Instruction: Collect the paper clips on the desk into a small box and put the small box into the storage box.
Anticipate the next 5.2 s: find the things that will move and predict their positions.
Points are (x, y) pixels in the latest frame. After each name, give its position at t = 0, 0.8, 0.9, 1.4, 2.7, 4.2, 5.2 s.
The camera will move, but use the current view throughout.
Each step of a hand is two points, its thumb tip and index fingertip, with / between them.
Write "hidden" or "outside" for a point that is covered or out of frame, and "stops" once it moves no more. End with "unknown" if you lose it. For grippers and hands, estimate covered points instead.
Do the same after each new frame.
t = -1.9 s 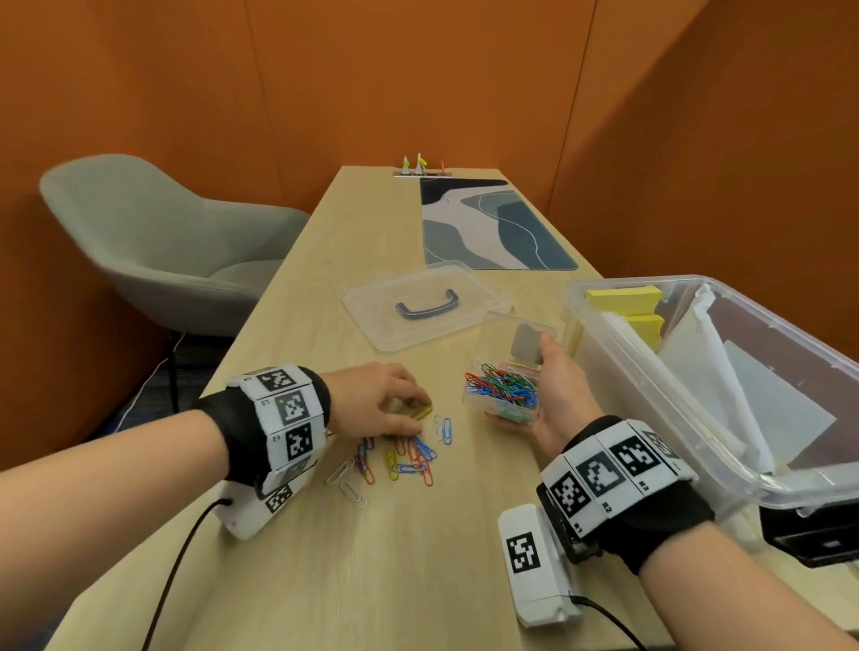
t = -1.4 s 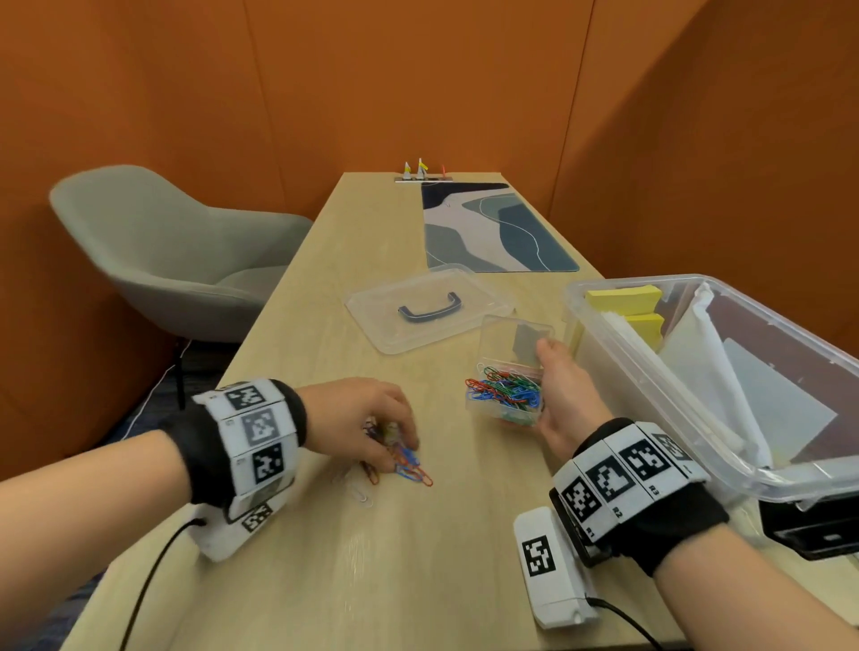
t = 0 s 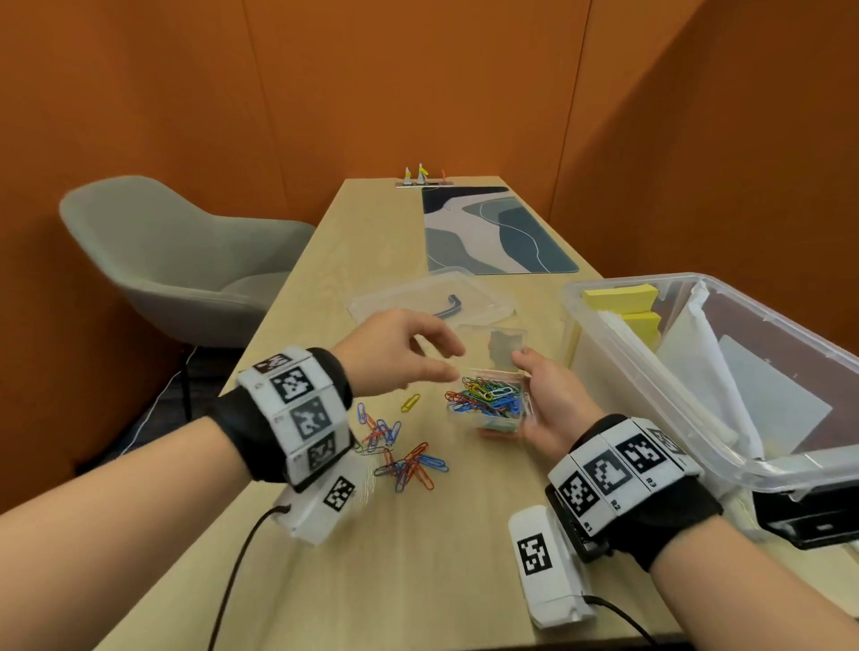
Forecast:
small clear plastic box: (487, 395) (494, 380) (500, 358) (495, 358) (484, 397) (482, 409) (485, 411)
bunch of colored paper clips: (400, 454) (400, 454) (400, 454) (400, 454) (405, 460) (408, 469) (412, 473)
left hand: (462, 372)/(467, 351) (500, 424)/(512, 401) (503, 416)/(516, 395) (492, 414)/(478, 422) (395, 469)/(413, 447) (386, 467)/(396, 457) (431, 498)/(450, 474)
right hand: (508, 357)/(492, 357) (508, 348)/(477, 364) (507, 349)/(475, 363) (505, 354)/(482, 353) (508, 361)/(484, 358) (501, 373)/(483, 372) (507, 375)/(490, 376)

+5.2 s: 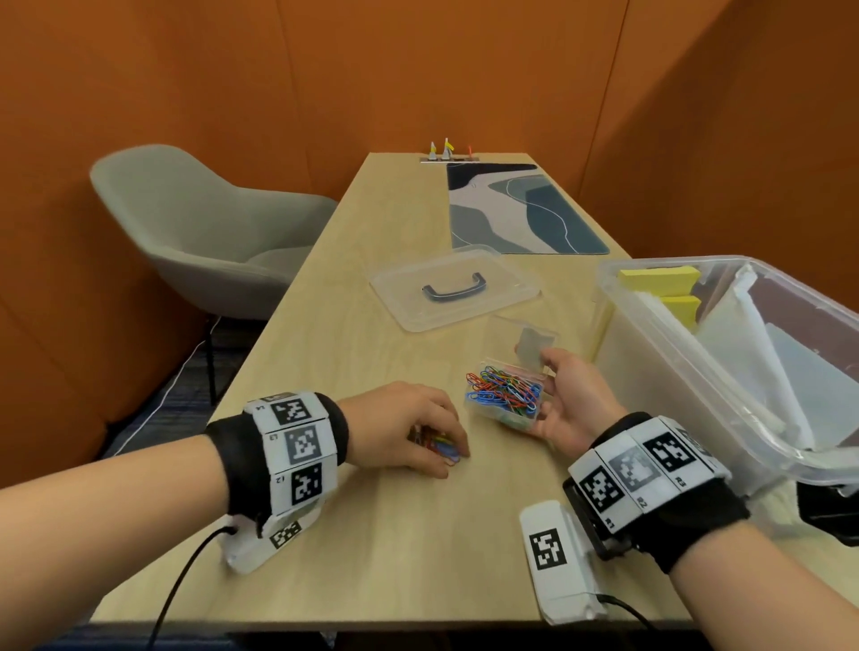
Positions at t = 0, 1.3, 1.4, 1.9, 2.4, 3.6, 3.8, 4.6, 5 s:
small clear plastic box: (509, 389) (484, 380) (485, 380) (493, 374) (498, 372) (475, 391) (482, 389) (473, 401) (482, 392)
bunch of colored paper clips: (439, 444) (481, 376) (483, 375) (492, 369) (496, 373) (473, 391) (480, 390) (471, 400) (481, 393)
left hand: (452, 472)/(471, 450) (464, 369)/(471, 363) (468, 369)/(477, 361) (468, 359)/(478, 337) (443, 380)/(455, 354) (439, 388)/(453, 366) (390, 459)/(419, 408) (474, 369)/(475, 356) (412, 492)/(441, 476)
right hand: (534, 355)/(516, 354) (497, 366)/(480, 342) (496, 366)/(483, 343) (499, 349)/(493, 341) (524, 336)/(500, 339) (500, 354)/(488, 355) (508, 357)/(500, 356) (496, 362)/(486, 364) (508, 361)/(503, 362)

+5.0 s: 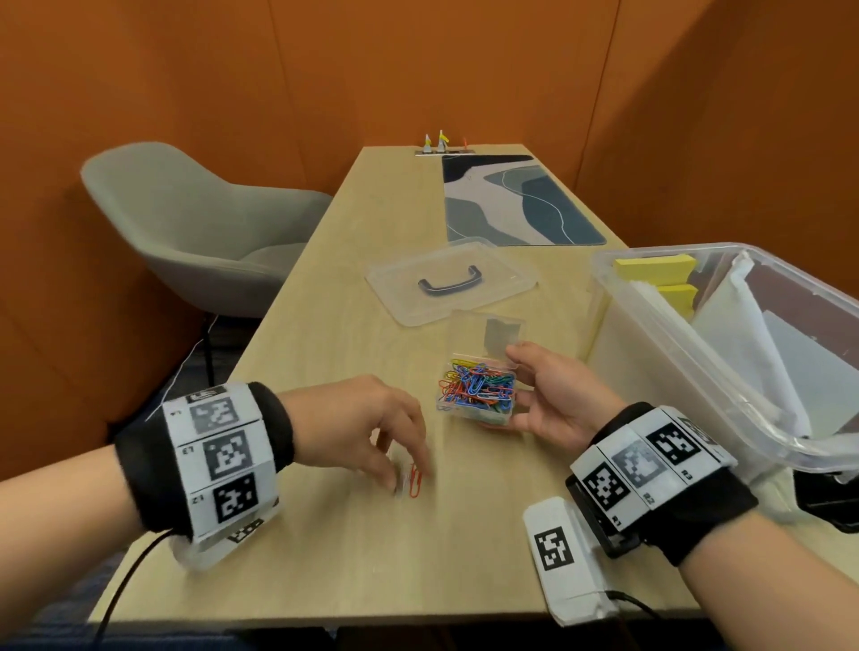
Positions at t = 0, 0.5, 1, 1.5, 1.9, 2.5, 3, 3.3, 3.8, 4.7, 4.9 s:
small clear plastic box: (478, 385) (476, 388) (478, 389) (467, 391) (464, 385) (477, 361) (498, 354) (493, 349) (493, 345) (477, 350) (483, 356)
bunch of colored paper clips: (476, 387) (475, 391) (476, 389) (466, 392) (463, 385) (477, 365) (498, 351) (494, 346) (492, 352) (477, 353) (483, 357)
blue paper clips: hidden hidden hidden hidden hidden hidden hidden hidden hidden (483, 362) (487, 440)
left hand: (408, 487)/(438, 470) (408, 480)/(406, 474) (370, 449)/(385, 426) (395, 421)/(392, 421) (443, 312)/(431, 301) (465, 335)/(476, 336) (498, 306)/(512, 312) (487, 286)/(517, 307) (489, 330)/(499, 304) (474, 270)/(489, 297) (485, 320)/(487, 319)
right hand: (504, 353)/(498, 355) (500, 356)/(494, 358) (502, 357)/(492, 358) (491, 359)/(471, 358) (481, 362)/(461, 349) (479, 337)/(462, 322) (529, 321)/(497, 324) (522, 338)/(491, 315) (497, 336)/(484, 322) (516, 315)/(464, 315) (516, 310)/(472, 329)

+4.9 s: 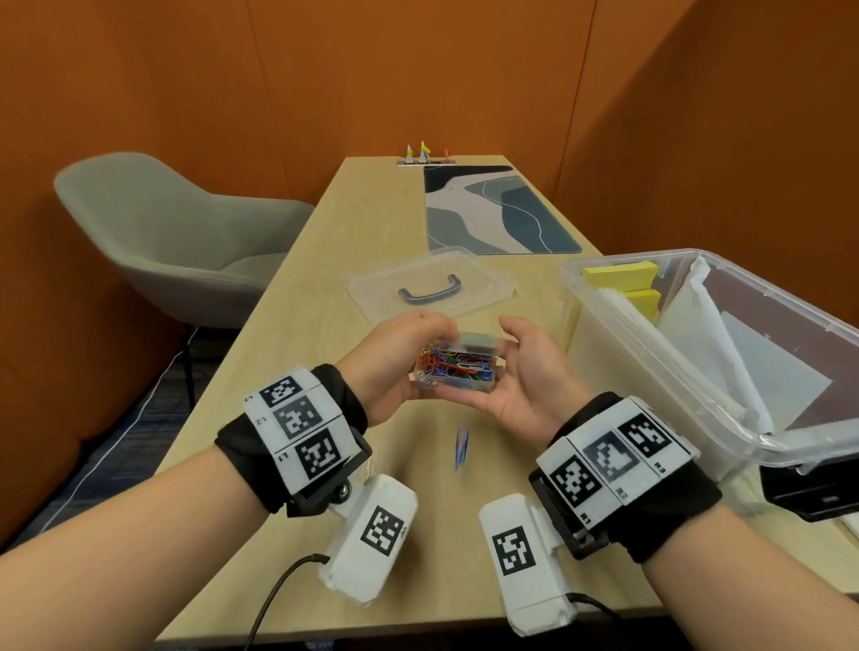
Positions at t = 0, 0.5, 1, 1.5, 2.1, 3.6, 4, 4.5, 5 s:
small clear plastic box: (458, 364) (478, 361) (490, 376) (481, 383) (488, 388) (490, 370) (494, 375) (486, 378) (466, 360)
bunch of colored paper clips: (458, 365) (477, 361) (488, 377) (478, 383) (491, 390) (487, 370) (493, 375) (484, 380) (466, 364)
blue paper clips: (462, 447) (462, 447) (468, 544) (474, 367) hidden hidden hidden hidden hidden
yellow paper clip: hidden hidden hidden hidden hidden hidden (407, 397) (463, 330) hidden
left hand: (458, 328)/(460, 327) (462, 391)/(419, 382) (468, 549)/(473, 529) (474, 365)/(472, 359) (500, 366)/(492, 367) (395, 414)/(391, 414) (412, 413)/(397, 404) (454, 338)/(455, 331) (473, 329)/(477, 350)
right hand: (489, 319)/(448, 337) (480, 322)/(475, 337) (516, 311)/(487, 344) (510, 304)/(477, 342) (504, 302)/(458, 341) (533, 303)/(514, 329) (539, 307)/(516, 331) (526, 308)/(498, 335) (478, 354)/(481, 327)

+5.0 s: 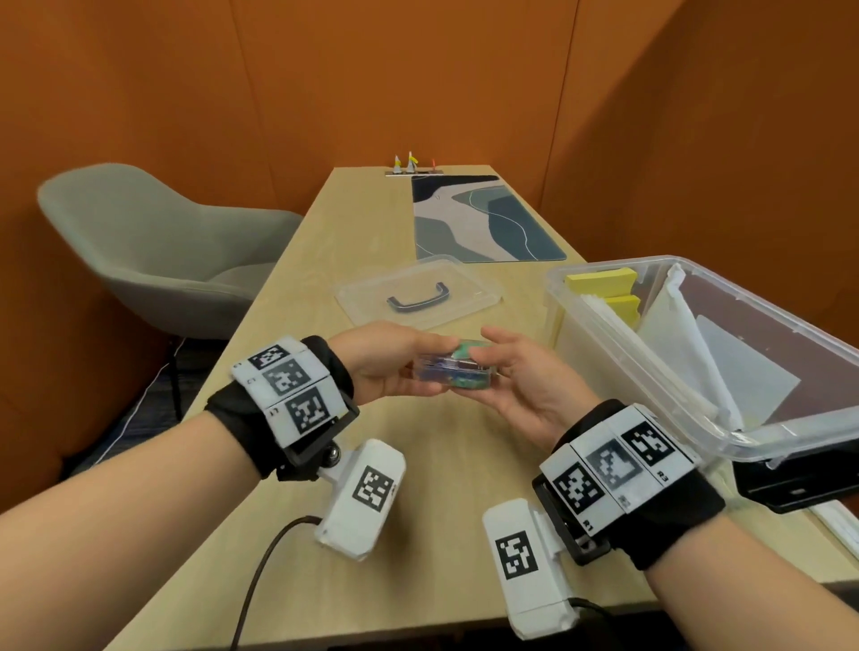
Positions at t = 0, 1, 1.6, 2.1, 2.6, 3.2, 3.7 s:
small clear plastic box: (454, 366) (634, 264) (721, 242) (742, 245) (743, 260) (736, 241) hidden
bunch of colored paper clips: (454, 370) (633, 268) (721, 245) (741, 248) (742, 263) (736, 243) hidden
left hand: (460, 336)/(464, 356) (650, 211)/(653, 248) (700, 225)/(725, 208) (711, 223)/(736, 208) (729, 264)/(738, 219) (751, 277)/(752, 218) unknown
right hand: (465, 360)/(468, 334) (650, 221)/(614, 236) (718, 207)/(679, 238) (731, 201)/(695, 246) (716, 232)/(694, 264) (734, 202)/(694, 228) unknown

